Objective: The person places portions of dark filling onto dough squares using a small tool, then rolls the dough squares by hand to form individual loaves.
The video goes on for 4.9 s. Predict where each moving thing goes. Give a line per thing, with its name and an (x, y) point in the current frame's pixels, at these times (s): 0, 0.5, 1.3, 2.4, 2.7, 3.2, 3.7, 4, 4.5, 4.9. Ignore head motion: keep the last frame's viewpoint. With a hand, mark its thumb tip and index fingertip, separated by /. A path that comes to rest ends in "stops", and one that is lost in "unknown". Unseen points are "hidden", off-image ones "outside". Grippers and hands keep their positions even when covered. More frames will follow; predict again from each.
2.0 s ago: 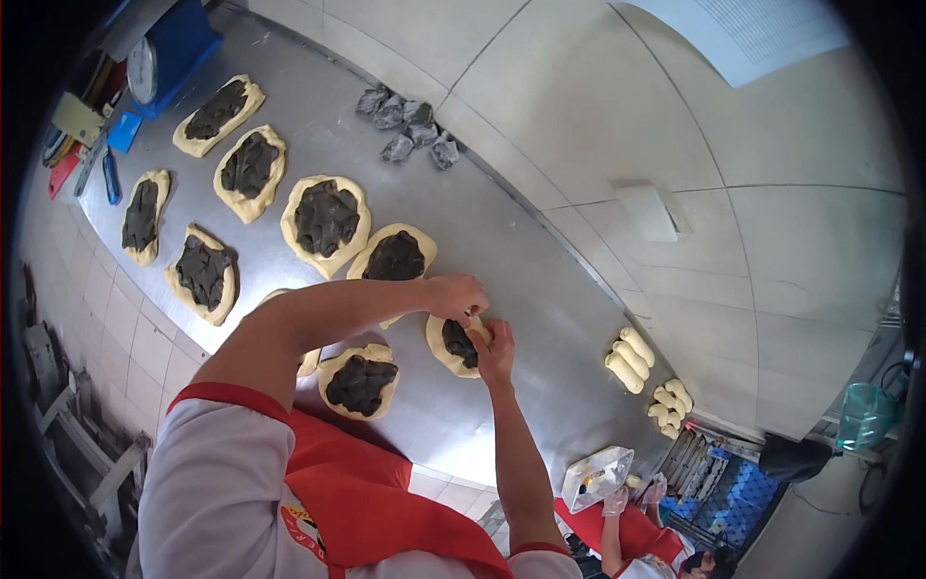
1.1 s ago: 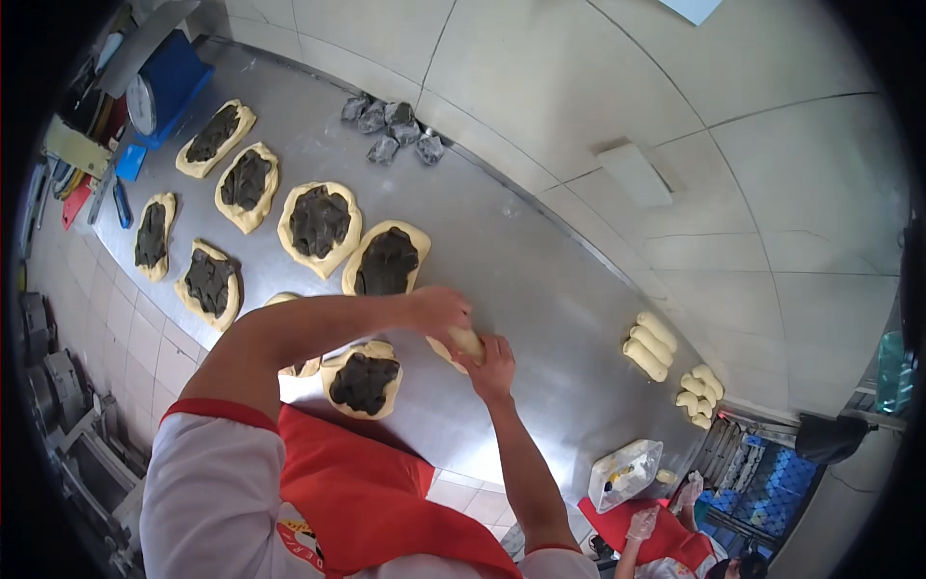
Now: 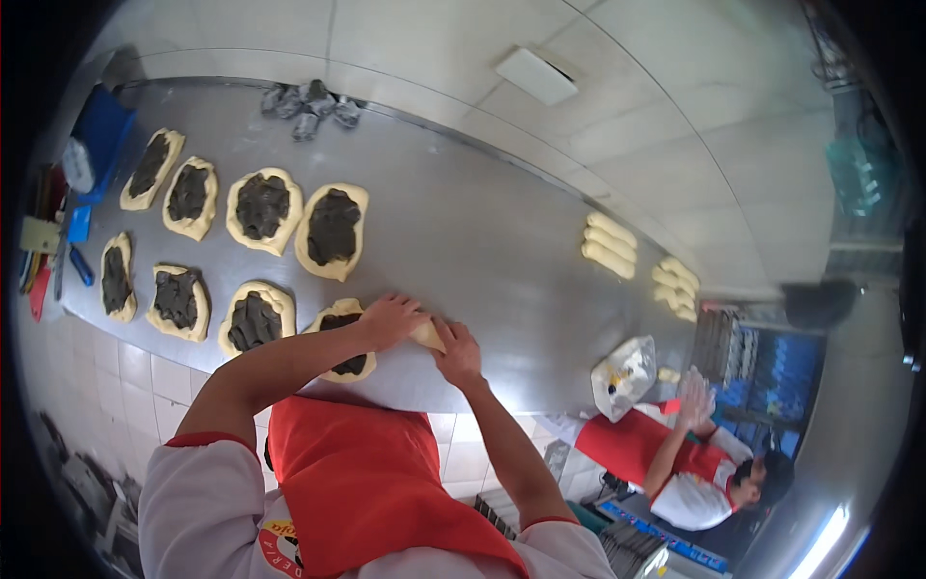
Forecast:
pale dough piece with dark filling: (424, 331) (480, 363) (506, 322) (494, 347) (589, 318) (604, 275) (608, 281) stops
left hand: (415, 335)/(434, 313) (482, 403)/(496, 369) (491, 285)/(477, 258) (445, 335)/(457, 316) (535, 309)/(543, 292) (569, 267)/(565, 259) (403, 276)/(400, 273) (357, 303)/(354, 297) (358, 318)/(361, 299) (343, 330)/(346, 308)
right hand: (436, 349)/(444, 316) (445, 366)/(456, 344) (511, 296)/(530, 284) (496, 356)/(503, 334) (587, 324)/(587, 312) (600, 281)/(607, 280) (519, 279)/(526, 271) (367, 298)/(366, 285) (369, 315)/(371, 299) (358, 334)/(361, 310)

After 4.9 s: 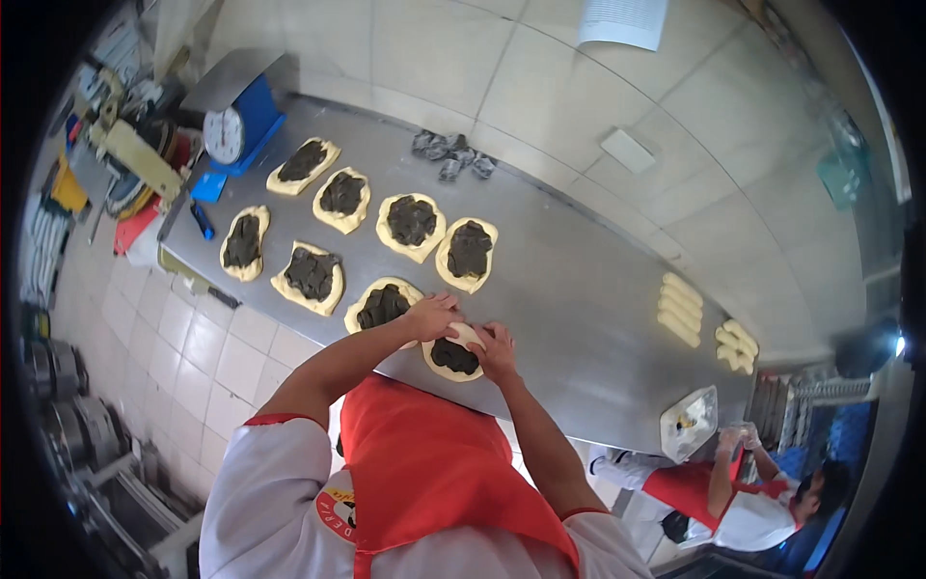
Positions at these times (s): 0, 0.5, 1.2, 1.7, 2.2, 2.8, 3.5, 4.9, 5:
pale dough piece with dark filling: (456, 352) (453, 356) (452, 358) (458, 350) (460, 352) (460, 359) (542, 374) (574, 320) (571, 327)
left hand: (455, 339)/(461, 322) (443, 350)/(449, 328) (447, 372)/(453, 347) (449, 365)/(455, 342) (453, 365)/(460, 341) (449, 372)/(456, 350) (523, 390)/(533, 362) (584, 302)/(580, 282) (573, 322)/(571, 308)
right hand: (467, 346)/(474, 326) (454, 357)/(467, 335) (451, 376)/(467, 350) (449, 374)/(470, 346) (453, 372)/(479, 344) (452, 379)/(478, 359) (536, 389)/(549, 361) (562, 308)/(574, 289) (568, 321)/(578, 306)

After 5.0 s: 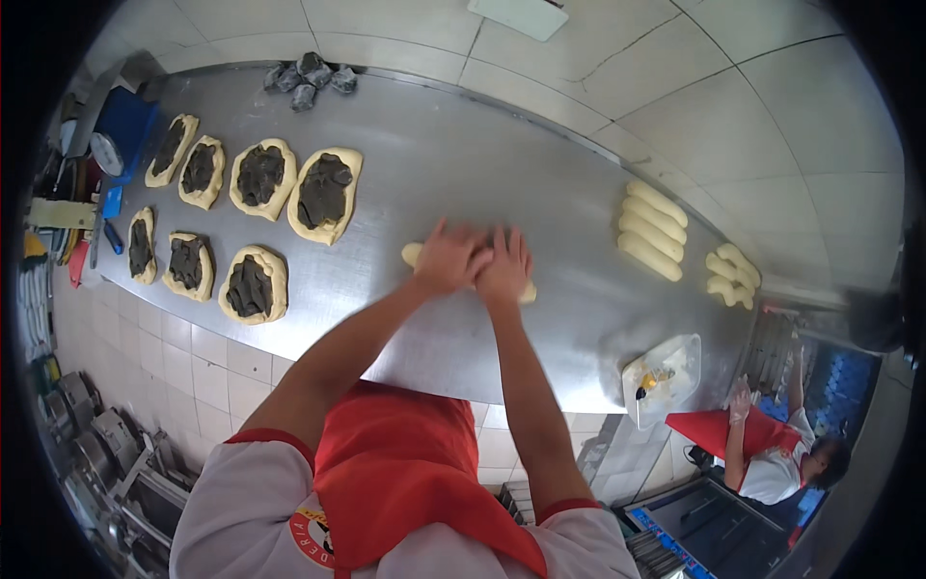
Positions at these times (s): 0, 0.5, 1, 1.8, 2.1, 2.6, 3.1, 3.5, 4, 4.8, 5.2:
pale dough piece with dark filling: (469, 272) (486, 247) (466, 294) (588, 301) (641, 273) stops
pale dough piece with dark filling: (324, 194) (324, 194) (324, 194) (324, 194) (324, 194) (324, 194) (324, 194) (333, 211) (320, 209) (323, 227) (322, 238)
left hand: (480, 260)/(480, 239) (494, 205)/(474, 174) (425, 289)/(414, 263) (541, 295)/(559, 277) (602, 264)/(602, 252) (542, 264)/(545, 240) (325, 186)/(327, 172) (350, 177)/(345, 176) (337, 195)/(335, 175) (325, 245)/(332, 209) (325, 250)/(330, 216)
right hand: (479, 256)/(496, 233) (515, 220)/(536, 208) (514, 317)/(532, 304) (603, 309)/(609, 294) (652, 283)/(659, 278) (618, 273)/(626, 287) (421, 214)/(436, 202) (368, 173)/(375, 168) (355, 196)/(363, 168) (342, 248)/(362, 210) (333, 261)/(356, 222)

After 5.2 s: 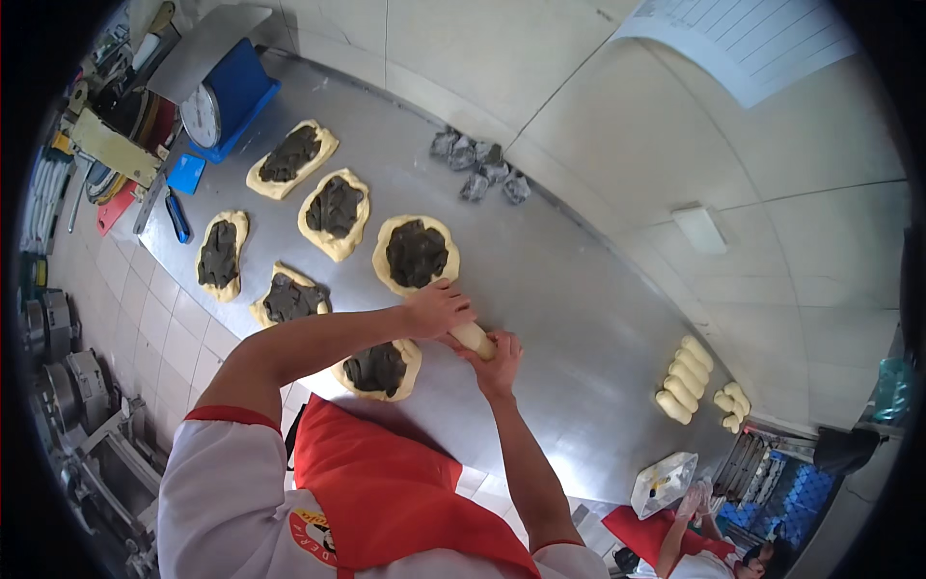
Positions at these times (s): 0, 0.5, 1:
pale dough piece with dark filling: (469, 336) (460, 336) (531, 425)
left hand: (457, 341)/(470, 311) (450, 344)/(465, 312) (522, 440)/(532, 423)
right hand: (457, 350)/(489, 323) (448, 355)/(479, 332) (519, 435)/(545, 415)

